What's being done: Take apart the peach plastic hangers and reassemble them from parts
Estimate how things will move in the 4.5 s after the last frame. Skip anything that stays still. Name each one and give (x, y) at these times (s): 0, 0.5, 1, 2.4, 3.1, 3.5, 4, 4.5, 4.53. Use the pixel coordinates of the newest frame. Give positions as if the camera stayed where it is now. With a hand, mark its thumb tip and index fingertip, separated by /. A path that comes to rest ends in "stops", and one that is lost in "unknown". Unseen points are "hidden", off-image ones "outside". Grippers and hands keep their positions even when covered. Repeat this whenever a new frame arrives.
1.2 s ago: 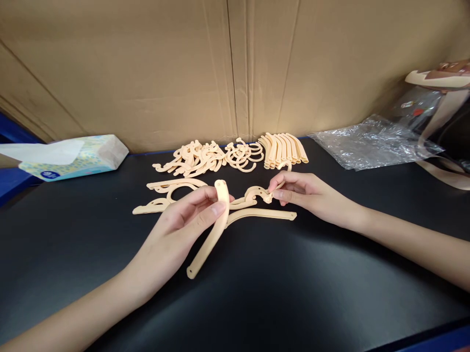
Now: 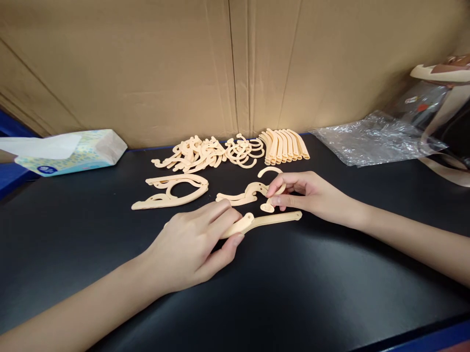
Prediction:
peach curved hanger arm: (234, 229) (242, 217) (243, 219) (249, 218) (242, 212) (244, 215) stops
peach hanger hook: (280, 187) (280, 175) (280, 176) (278, 178) (281, 169) (280, 170) (279, 176) stops
left hand: (235, 231)/(238, 230) (238, 224)/(247, 216) (234, 225)/(253, 213) (225, 222)/(257, 213) (232, 219)/(245, 209) (234, 219)/(248, 211) stops

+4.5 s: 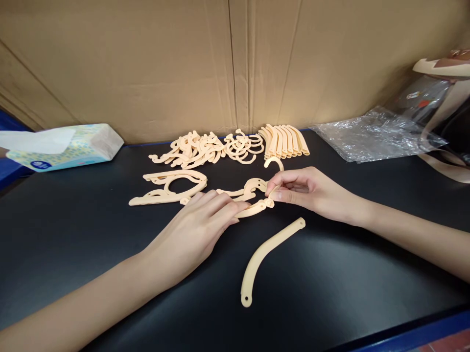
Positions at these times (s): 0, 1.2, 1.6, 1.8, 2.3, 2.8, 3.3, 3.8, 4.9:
peach curved hanger arm: (244, 212) (243, 213) (243, 214) (244, 213) (245, 210) (245, 210) (246, 210) (246, 210) (232, 235)
peach hanger hook: (281, 170) (279, 170) (279, 170) (280, 170) (283, 168) (283, 168) (284, 169) (283, 171) (266, 179)
left hand: (232, 216)/(248, 209) (235, 217)/(246, 212) (232, 218)/(246, 213) (232, 218)/(246, 213) (233, 217)/(248, 201) (231, 215)/(248, 200) (228, 216)/(250, 200) (228, 215)/(250, 200) (235, 240)/(255, 199)
right hand: (266, 197)/(268, 199) (268, 197)/(270, 201) (266, 198)/(270, 204) (266, 197)/(268, 202) (266, 193)/(266, 198) (267, 193)/(264, 198) (266, 195)/(263, 201) (265, 197)/(264, 204) (261, 215)/(250, 210)

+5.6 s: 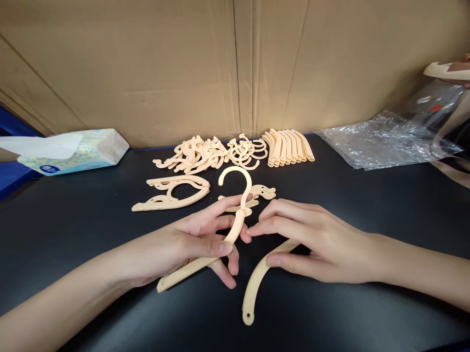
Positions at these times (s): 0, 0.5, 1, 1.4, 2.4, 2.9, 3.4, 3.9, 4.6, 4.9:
peach curved hanger arm: (206, 260) (201, 260) (200, 265) (199, 267) (200, 274) (198, 283) (196, 289) (195, 289) (201, 286) (200, 286)
peach hanger hook: (248, 180) (240, 181) (238, 184) (238, 185) (248, 196) stops
peach curved hanger arm: (263, 266) (262, 257) (261, 248) (275, 237) (273, 233) (268, 234) (266, 241) (265, 244) (268, 247) (268, 248)
left hand: (239, 244)/(254, 196) (238, 217)/(252, 209) (239, 215)/(242, 230) (240, 217)/(241, 227) (245, 221)/(257, 222) (249, 225)/(255, 227) (254, 236)/(249, 243) (254, 237)/(247, 244) (256, 231)/(247, 249) (252, 232)/(256, 244)
right hand: (269, 261)/(248, 240) (268, 260)/(259, 255) (271, 238)/(260, 245) (276, 230)/(264, 230) (266, 243)/(267, 233) (266, 244)/(270, 233) (264, 249)/(270, 240) (265, 251)/(269, 242) (265, 255)/(273, 246) (265, 255)/(275, 248)

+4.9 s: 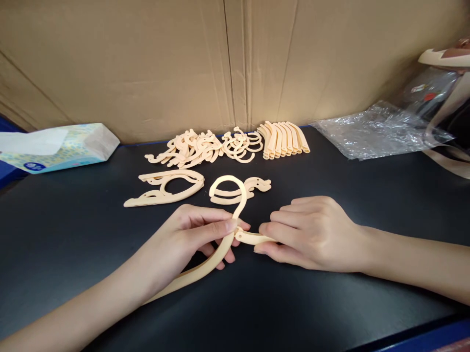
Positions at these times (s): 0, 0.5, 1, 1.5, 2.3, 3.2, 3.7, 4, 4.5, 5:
peach curved hanger arm: (192, 277) (196, 277) (229, 254) (227, 246) (227, 249) (229, 255) (257, 239) (263, 234) (269, 218) (277, 209)
peach hanger hook: (243, 190) (246, 193) (251, 197) (255, 199) (259, 203) (256, 224) (261, 171) (264, 169) (266, 171) (271, 175)
peach curved hanger arm: (263, 239) (268, 239) (275, 236) (274, 227) (270, 209) (262, 199) (269, 167) (271, 165) (268, 166) (273, 168)
peach hanger end clip: (234, 199) (234, 199) (234, 199) (234, 199) (234, 199) (234, 199) (234, 199) (234, 199) (234, 199) (243, 196)
left hand: (246, 222)/(250, 234) (247, 224)/(253, 239) (245, 229)/(228, 259) (244, 247)/(221, 258) (244, 250)/(220, 262) (245, 256)/(226, 261) (243, 255)/(226, 260) (245, 253)/(225, 260) (235, 225)/(239, 222) (243, 240)/(251, 202)
right hand: (258, 245)/(270, 238) (260, 245)/(271, 240) (260, 243)/(276, 237) (259, 244)/(272, 230) (265, 241)/(251, 221) (259, 234)/(259, 222) (276, 188)/(278, 193) (280, 182)/(279, 186) (286, 180)/(280, 181) (297, 179)/(285, 180)

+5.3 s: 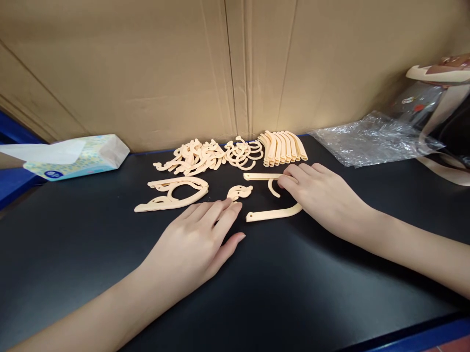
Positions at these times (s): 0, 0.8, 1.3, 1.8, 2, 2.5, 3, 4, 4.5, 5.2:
peach curved hanger arm: (278, 213) (277, 216) (277, 217) (276, 217) (275, 216) (274, 216) (273, 219) (270, 228) (269, 225) (267, 230)
peach hanger hook: (271, 182) (268, 189) (267, 192) (267, 193) (266, 193) (266, 194) (265, 198) (264, 207) (264, 205) (264, 209)
peach curved hanger arm: (273, 176) (269, 184) (268, 186) (269, 187) (268, 186) (263, 189) (262, 193) (262, 199) (261, 198) (261, 203)
peach hanger end clip: (231, 198) (232, 211) (234, 214) (237, 214) (238, 216) (243, 226) (240, 223) (231, 234) (232, 233) (236, 237)
peach hanger end clip: (234, 192) (231, 203) (232, 204) (232, 206) (231, 208) (231, 208) (231, 208) hidden hidden hidden
left hand: (240, 230)/(239, 206) (226, 219)/(233, 206) (227, 220)/(234, 208) (224, 220)/(236, 213) (227, 223)/(239, 216) (233, 232)/(237, 237) (232, 228)/(238, 225) (248, 237)/(229, 241) (242, 238)/(233, 238) (241, 243)/(226, 248)
right hand: (294, 185)/(283, 187) (294, 184)/(285, 189) (293, 184)/(285, 191) (294, 184)/(288, 190) (279, 191)/(281, 190) (267, 229)/(268, 218) (270, 233)/(271, 226) (266, 243)/(270, 232) (264, 238)/(267, 229) (262, 244)/(266, 238)

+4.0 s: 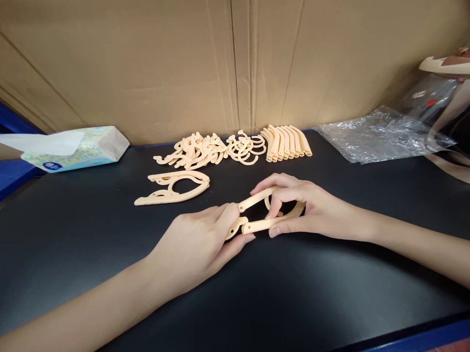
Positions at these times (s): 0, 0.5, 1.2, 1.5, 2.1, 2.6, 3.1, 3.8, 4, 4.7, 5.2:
peach curved hanger arm: (273, 223) (272, 221) (270, 225) (270, 227) (271, 228) (270, 228) (273, 228) (286, 239) (284, 233) (285, 227) (284, 227)
peach hanger hook: (267, 201) (267, 200) (267, 204) (266, 206) (266, 207) (266, 208) (266, 205) (278, 197) (278, 194) (274, 182) (272, 182)
peach curved hanger arm: (265, 194) (264, 193) (264, 197) (263, 199) (262, 201) (263, 202) (263, 200) (276, 186) (277, 185) (277, 177) (275, 176)
peach hanger end clip: (234, 229) (233, 228) (238, 232) (238, 234) (241, 236) hidden hidden (240, 240) (239, 233) (227, 221) (238, 203)
left hand: (250, 232)/(230, 235) (244, 233)/(234, 233) (243, 238)/(227, 243) (244, 238)/(225, 243) (245, 236)/(225, 238) (244, 234)/(225, 240) (244, 237)/(225, 242) (238, 239)/(236, 244) (237, 234)/(243, 234) (241, 230)/(253, 230) (231, 225)/(251, 229)
right hand: (269, 239)/(273, 228) (266, 234)/(270, 225) (265, 240)/(268, 233) (265, 242)/(266, 236) (265, 243)/(271, 240) (264, 243)/(272, 241) (265, 245)/(271, 234) (282, 196)/(253, 187) (282, 195)/(258, 179) (280, 179)/(266, 177) (279, 176)/(268, 179)

